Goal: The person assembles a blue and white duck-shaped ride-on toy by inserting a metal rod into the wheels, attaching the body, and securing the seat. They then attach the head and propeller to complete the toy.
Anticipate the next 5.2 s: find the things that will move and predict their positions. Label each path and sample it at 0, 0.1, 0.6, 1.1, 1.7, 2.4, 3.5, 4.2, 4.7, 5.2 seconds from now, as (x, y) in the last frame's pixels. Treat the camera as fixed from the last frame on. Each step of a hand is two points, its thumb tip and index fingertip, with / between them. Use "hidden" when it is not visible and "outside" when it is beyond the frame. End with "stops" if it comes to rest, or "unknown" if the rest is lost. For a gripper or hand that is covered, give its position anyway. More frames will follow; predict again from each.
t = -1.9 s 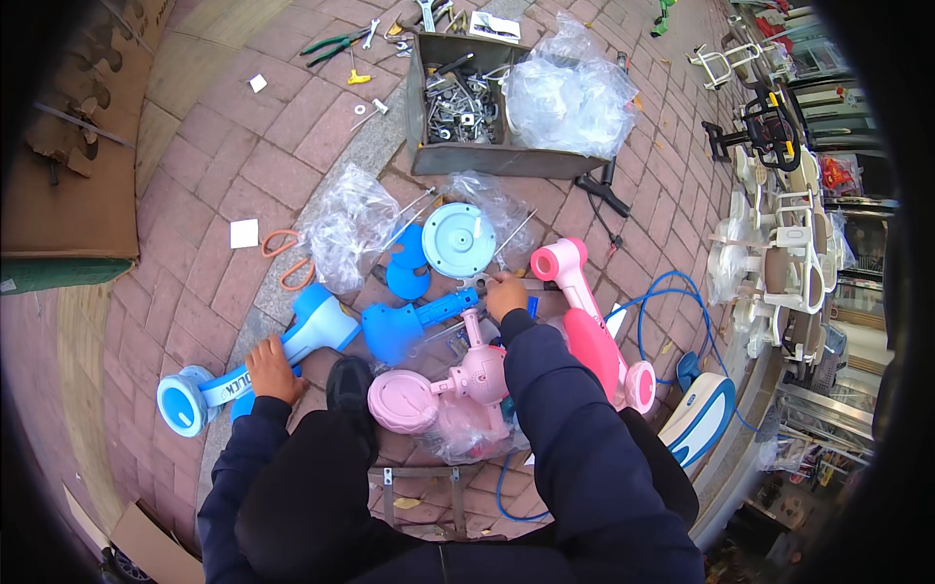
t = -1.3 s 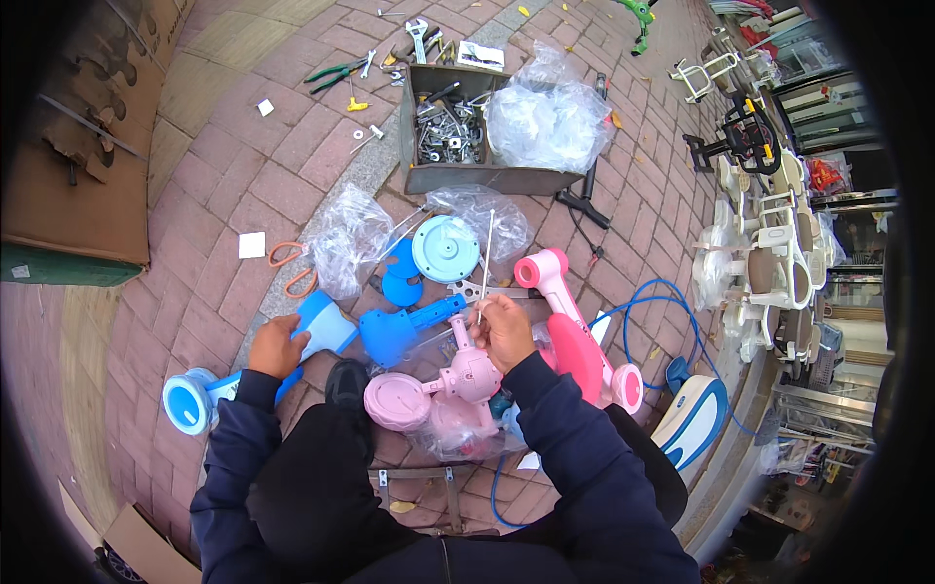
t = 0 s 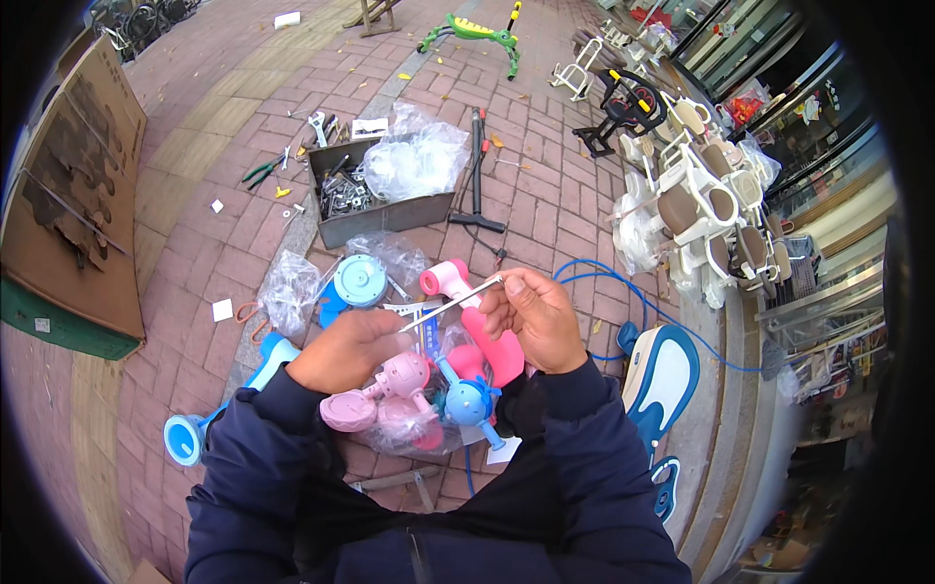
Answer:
metal axle rod: (449, 304) (448, 306) (445, 313) (435, 346) (425, 339) (418, 347) (425, 355) (418, 361) (420, 360) (395, 360)
left hand: (404, 339)/(411, 343) (403, 340)/(409, 345) (391, 344)/(394, 351) (420, 357)/(421, 382) (423, 352)/(428, 361) (403, 321)/(419, 383) (419, 353)/(421, 372) (416, 335)/(406, 401) (417, 347)/(410, 393) (423, 355)/(406, 409)
right hand: (514, 276)/(490, 282) (510, 279)/(489, 285) (511, 288)/(492, 278) (462, 323)/(453, 321) (443, 326)/(443, 324) (433, 343)/(431, 341) (438, 346)/(440, 350) (430, 349)/(425, 347) (434, 355)/(423, 355) (446, 369)/(437, 368)

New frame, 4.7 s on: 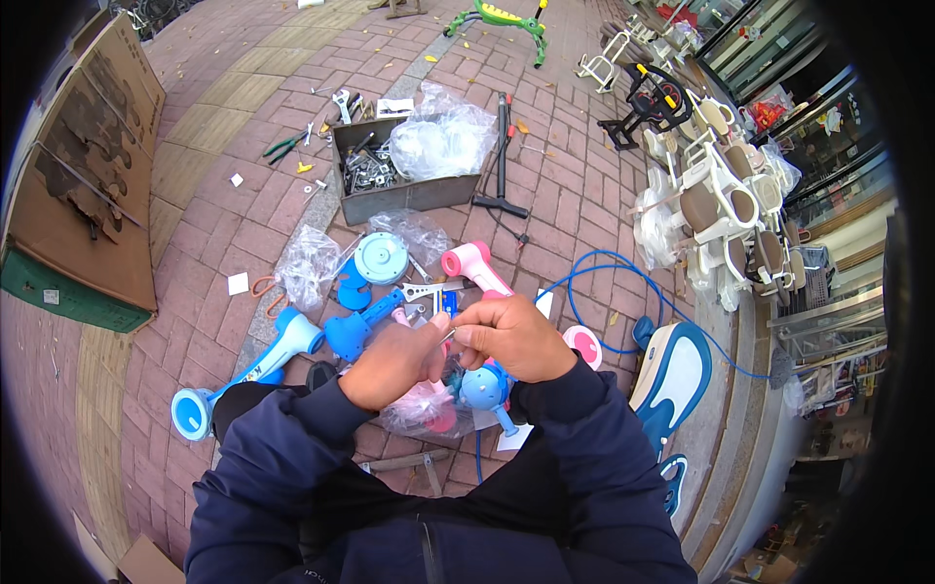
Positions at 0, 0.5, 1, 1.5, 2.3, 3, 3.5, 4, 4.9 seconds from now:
metal axle rod: (446, 337) (421, 336) (417, 345) (413, 355) (366, 350) (380, 344) (399, 336) (408, 336) (410, 351)
left hand: (444, 324)/(432, 372) (450, 332)/(428, 388) (451, 332)/(435, 382) (450, 334)/(432, 374) (440, 340)/(426, 340) (434, 339)/(448, 308) (429, 336)/(449, 298) (437, 335)/(442, 307) (439, 322)/(450, 362)
right hand: (460, 333)/(448, 333) (472, 348)/(463, 347) (468, 340)/(465, 339) (464, 342)/(457, 338) (457, 331)/(464, 334) (455, 325)/(463, 336) (452, 316)/(450, 325) (458, 323)/(454, 323) (460, 336)/(457, 337)

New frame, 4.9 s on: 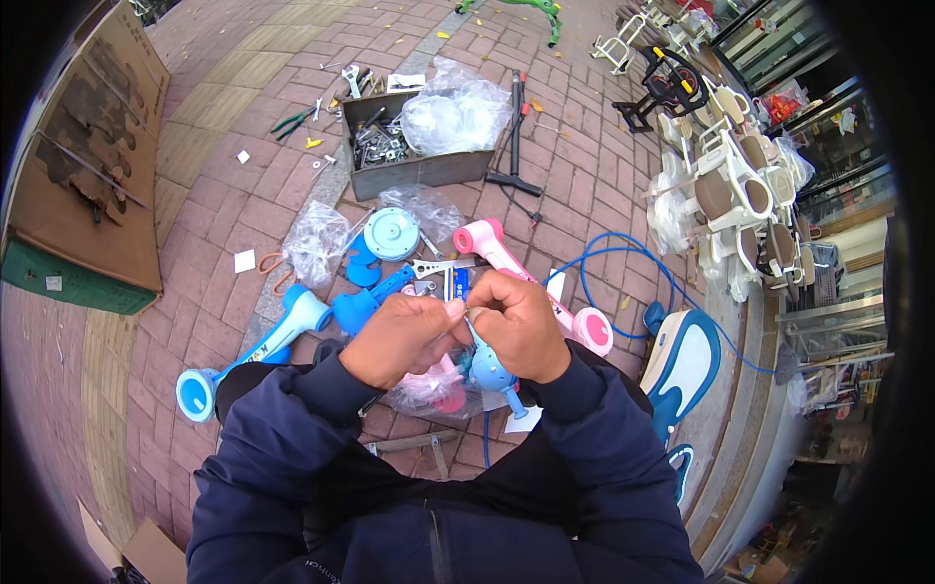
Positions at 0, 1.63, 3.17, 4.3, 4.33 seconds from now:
metal axle rod: (424, 330) (428, 310) (358, 325) (371, 300) (372, 299)
left hand: (454, 300)/(465, 342) (428, 284)/(443, 321) (435, 322)/(449, 301) (358, 225)/(384, 235) (352, 220)/(378, 227)
right hand: (475, 315)/(473, 316) (490, 308)/(486, 307) (468, 316)/(479, 317) (493, 276)/(494, 287) (485, 288)/(484, 296)

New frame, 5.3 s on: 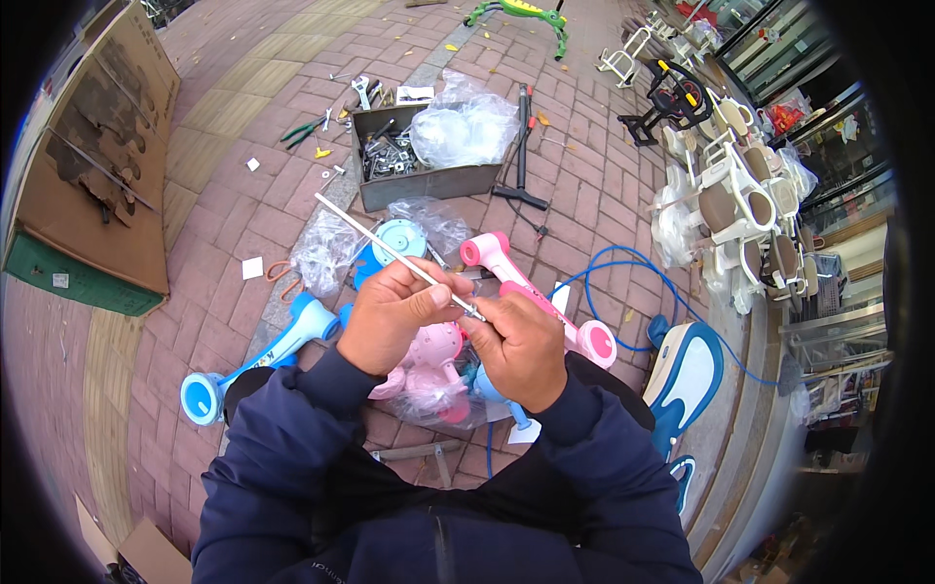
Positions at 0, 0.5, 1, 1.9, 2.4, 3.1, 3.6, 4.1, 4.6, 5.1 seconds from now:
metal axle rod: (399, 257) (404, 266) (404, 268) (389, 284) (401, 273) (475, 264) (490, 322) (493, 258) (459, 269) (475, 251)
large light blue wheel: (399, 242) (399, 242) (399, 242) (399, 242) (399, 242) (399, 242) (398, 238) (357, 184) (357, 224) (401, 169)
left hand: (436, 280)/(444, 275) (437, 283)/(446, 279) (437, 282)/(444, 279) (414, 284)/(427, 276) (366, 241)/(374, 239) (339, 282)/(344, 288) (401, 265)/(396, 283) (379, 222)/(392, 244) (352, 220)/(387, 267) (368, 209)/(353, 190)
right hand: (466, 322)/(473, 301) (472, 318)/(478, 297) (471, 318)/(479, 300) (502, 326)/(495, 329) (485, 310)/(474, 315) (553, 307)/(539, 316) (560, 340)/(545, 346) (560, 310)/(545, 316) (555, 325)/(540, 328) (557, 308)/(549, 306)

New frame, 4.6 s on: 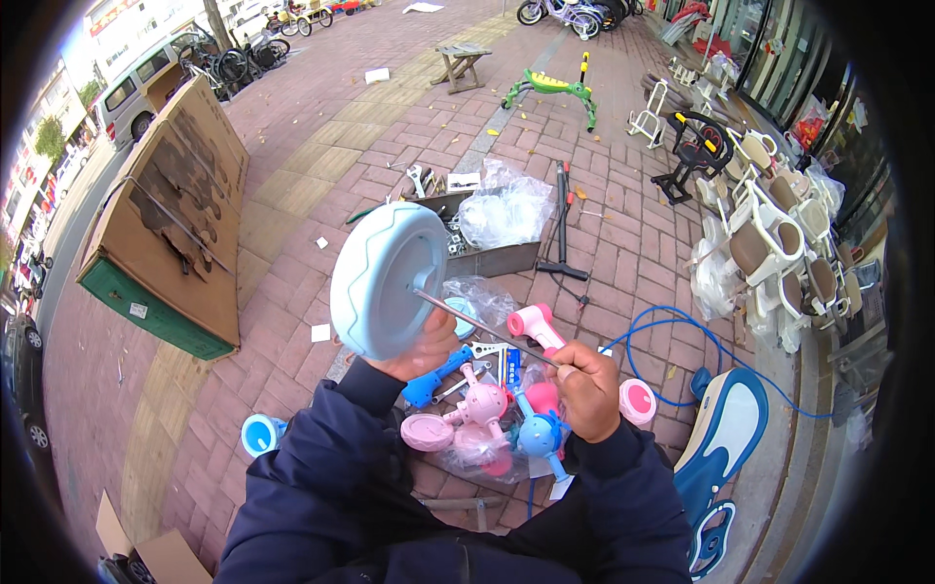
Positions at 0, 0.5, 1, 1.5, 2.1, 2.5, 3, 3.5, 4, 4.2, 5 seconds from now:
metal axle rod: (485, 327) (499, 314) (493, 314) (517, 290) (491, 310) (456, 306) (439, 299) (509, 326) (624, 308) (628, 327) (584, 324)
large light blue wheel: (390, 280) (429, 257) (416, 259) (413, 249) (413, 255) (502, 330) (472, 341) (470, 382) (554, 348) (558, 367) (526, 367)
dark blue plastic axle housing: (430, 381) (430, 381) (430, 381) (430, 381) (430, 381) (430, 381) (430, 381) (430, 381) (430, 381) (433, 362) (431, 290)
left hand: (402, 289)/(427, 323) (415, 282)/(405, 268) (421, 291)/(393, 280) (385, 259)/(398, 275) (415, 280)/(429, 313) (477, 325)/(491, 327) (443, 294)/(449, 307) (480, 330)/(485, 329) (421, 342)/(429, 341) (432, 375)/(418, 374) (435, 290)/(436, 299)
right hand: (564, 369)/(552, 372) (567, 356)/(561, 355) (546, 354)/(545, 353) (573, 340)/(565, 347) (552, 351)/(547, 354) (523, 355)/(511, 348) (530, 344)/(527, 348) (491, 360)/(496, 363) (588, 321)/(584, 329) (590, 340)/(588, 348) (553, 345)/(553, 361)

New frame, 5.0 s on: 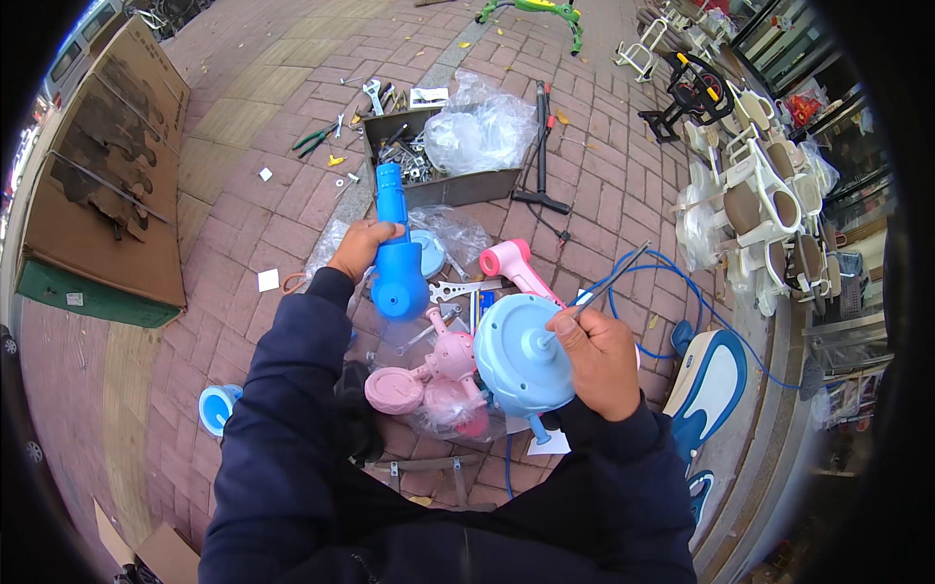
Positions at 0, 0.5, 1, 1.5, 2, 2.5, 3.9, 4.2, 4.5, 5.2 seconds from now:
metal axle rod: (596, 293) (447, 382) (431, 374) (433, 381) (435, 390) (479, 363) (535, 351) (537, 301) hidden hidden
large light blue wheel: (526, 353) (474, 463) (465, 455) (466, 467) (456, 469) (475, 410) (593, 379) (589, 317) (581, 322) (514, 333)
dark blue plastic axle housing: (396, 255) (295, 491) (282, 297) (305, 305) (378, 317) (423, 329) (449, 443) (430, 408) (431, 359) (508, 376)
left hand: (397, 230)/(398, 239) (347, 215)/(343, 213) (365, 210)/(350, 205) (397, 253)/(375, 229) (423, 292)/(412, 255) (423, 336)/(424, 240) (388, 293)/(441, 268) (399, 276)/(446, 259) (464, 363)/(463, 277) (495, 433)/(464, 328)
right hand: (559, 320)/(553, 335) (447, 421)/(469, 424) (435, 414)/(456, 416) (434, 420)/(451, 427) (426, 421)/(447, 424) (471, 355)/(476, 356) (679, 289)/(642, 295) (599, 326)/(583, 317) (603, 306)/(587, 280) unknown

